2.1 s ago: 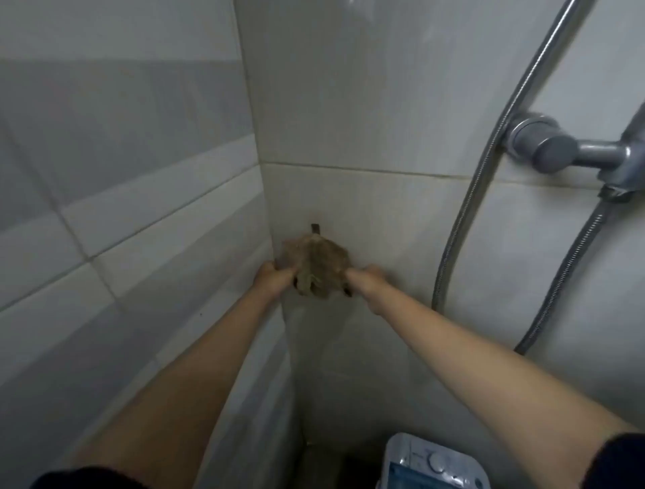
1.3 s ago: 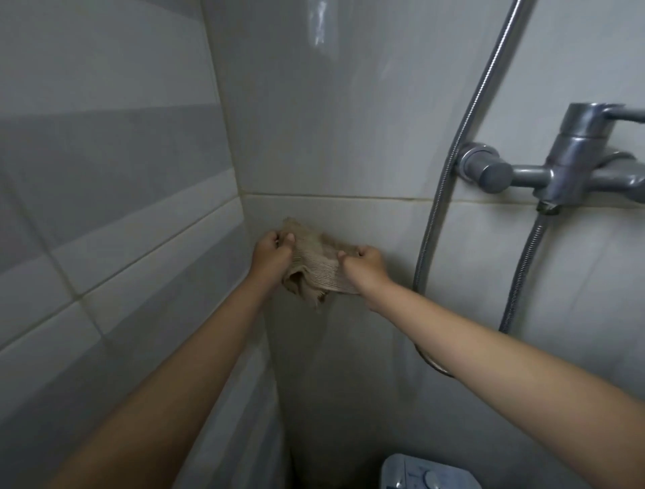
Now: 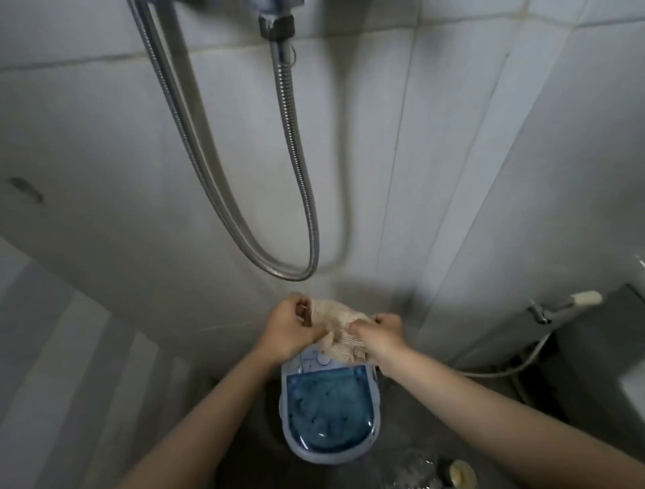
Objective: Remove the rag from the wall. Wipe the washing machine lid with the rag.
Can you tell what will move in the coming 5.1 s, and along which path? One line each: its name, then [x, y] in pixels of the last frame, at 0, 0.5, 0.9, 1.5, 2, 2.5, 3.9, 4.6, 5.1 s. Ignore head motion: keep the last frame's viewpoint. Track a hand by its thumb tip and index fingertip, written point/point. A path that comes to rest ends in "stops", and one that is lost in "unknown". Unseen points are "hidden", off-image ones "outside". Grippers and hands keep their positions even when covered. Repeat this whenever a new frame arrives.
beige rag: [340, 331] [350, 347] [348, 346] [342, 379] [301, 364] [286, 362] [311, 464] [324, 456] [299, 427]
left hand: [328, 328]/[315, 311] [338, 360]/[346, 339] [330, 362]/[345, 344] [332, 414]/[333, 391] [297, 463]/[283, 397] [299, 459]/[285, 392] [293, 450]/[279, 398] [314, 461]/[287, 400] [314, 460]/[284, 403]
right hand: [347, 329]/[355, 329] [355, 318]/[336, 336] [348, 334]/[341, 338] [342, 368]/[341, 372] [295, 363]/[301, 354] [298, 366]/[289, 353] [324, 472]/[311, 460] [338, 454]/[317, 451] [306, 426]/[291, 419]

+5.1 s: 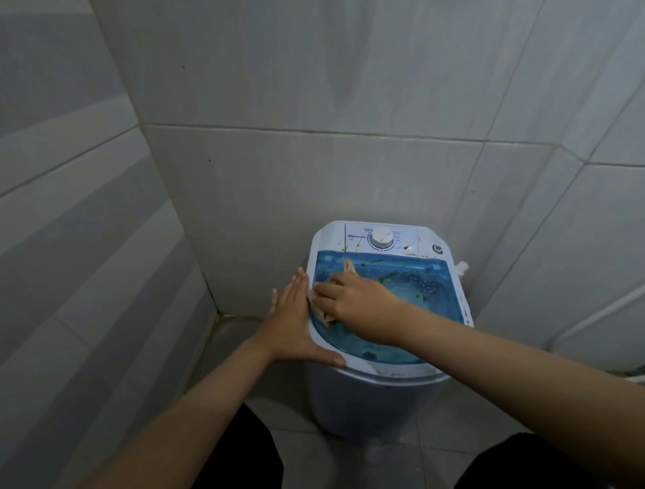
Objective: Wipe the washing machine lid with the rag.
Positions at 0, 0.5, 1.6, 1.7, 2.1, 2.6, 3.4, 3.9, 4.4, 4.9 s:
beige rag: [329, 305] [341, 316] [408, 366] [411, 366] [455, 351] [446, 368] [440, 243] [461, 290] [462, 349] [434, 314]
left hand: [345, 360]/[309, 266] [345, 363]/[306, 267] [365, 337]/[316, 262] [361, 347]/[317, 261] [364, 352]/[319, 261] [366, 351]/[322, 260] [366, 350]/[322, 257] [367, 351]/[322, 258] stops
right hand: [340, 305]/[317, 291] [339, 331]/[323, 324] [440, 390]/[392, 378] [444, 388]/[396, 377] [490, 365]/[437, 355] [468, 389]/[432, 382] [449, 255]/[437, 236] [466, 310]/[453, 286] [475, 382]/[462, 345] [428, 316]/[433, 322]

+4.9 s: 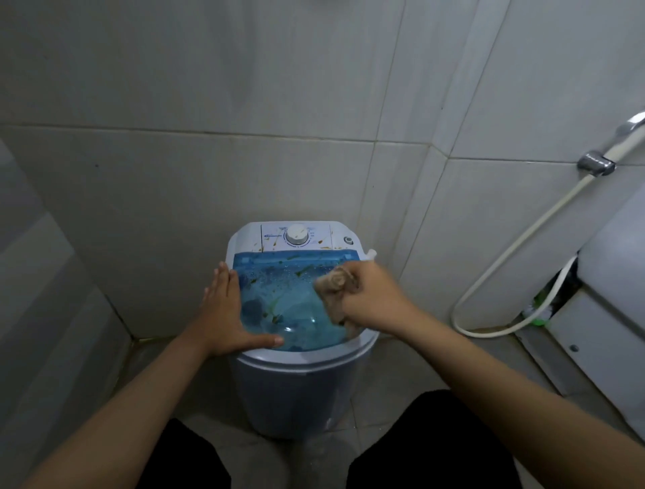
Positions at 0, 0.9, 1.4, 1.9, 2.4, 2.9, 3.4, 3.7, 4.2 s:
beige rag: [337, 292] [338, 252] [315, 229] [324, 242] [297, 238] [259, 224] [260, 256] [257, 225] [233, 250]
right hand: [332, 296]/[337, 300] [354, 254]/[336, 242] [324, 225]/[315, 216] [338, 244]/[318, 241] [316, 241]/[291, 225] [269, 220]/[264, 214] [276, 252]/[258, 250] [263, 223]/[256, 221] [242, 241]/[227, 241]

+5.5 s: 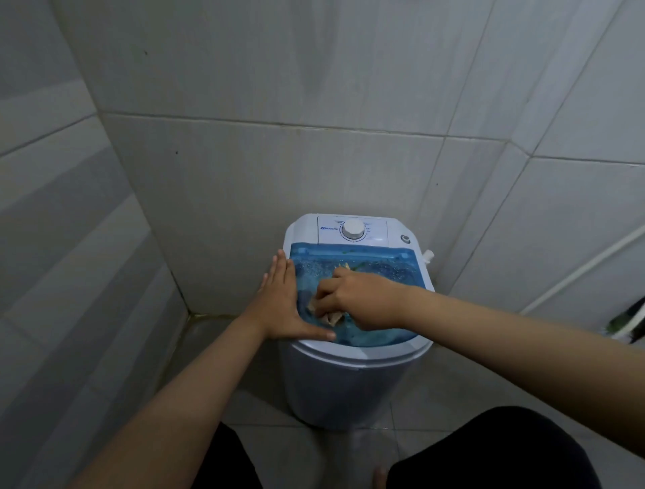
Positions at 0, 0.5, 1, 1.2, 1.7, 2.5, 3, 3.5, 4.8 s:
beige rag: [331, 309] [336, 245] [341, 272] [342, 300] [371, 241] [395, 244] [392, 310] [376, 264] [347, 312]
right hand: [343, 306]/[313, 309] [354, 246]/[329, 241] [365, 269]/[344, 259] [360, 295]/[336, 283] [387, 244]/[366, 234] [408, 249]/[393, 239] [408, 317]/[401, 291] [397, 269]/[381, 255] [355, 308]/[348, 299]

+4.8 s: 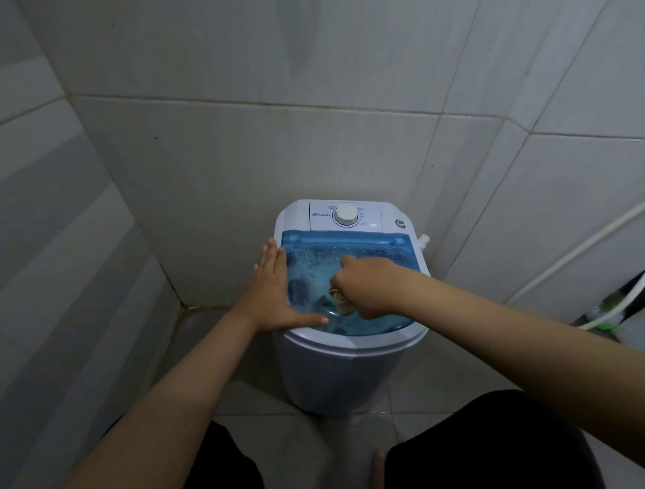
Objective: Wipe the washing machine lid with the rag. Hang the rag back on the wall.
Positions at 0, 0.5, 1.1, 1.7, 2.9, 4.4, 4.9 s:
beige rag: [342, 300] [345, 297] [342, 288] [377, 269] outside hidden outside
left hand: [330, 322]/[282, 240] [331, 323]/[283, 240] [330, 321]/[285, 239] [334, 316]/[293, 238] outside unknown
right hand: [350, 297]/[343, 287] [357, 295]/[348, 282] [356, 282]/[332, 277] [383, 262]/[383, 263] outside unknown

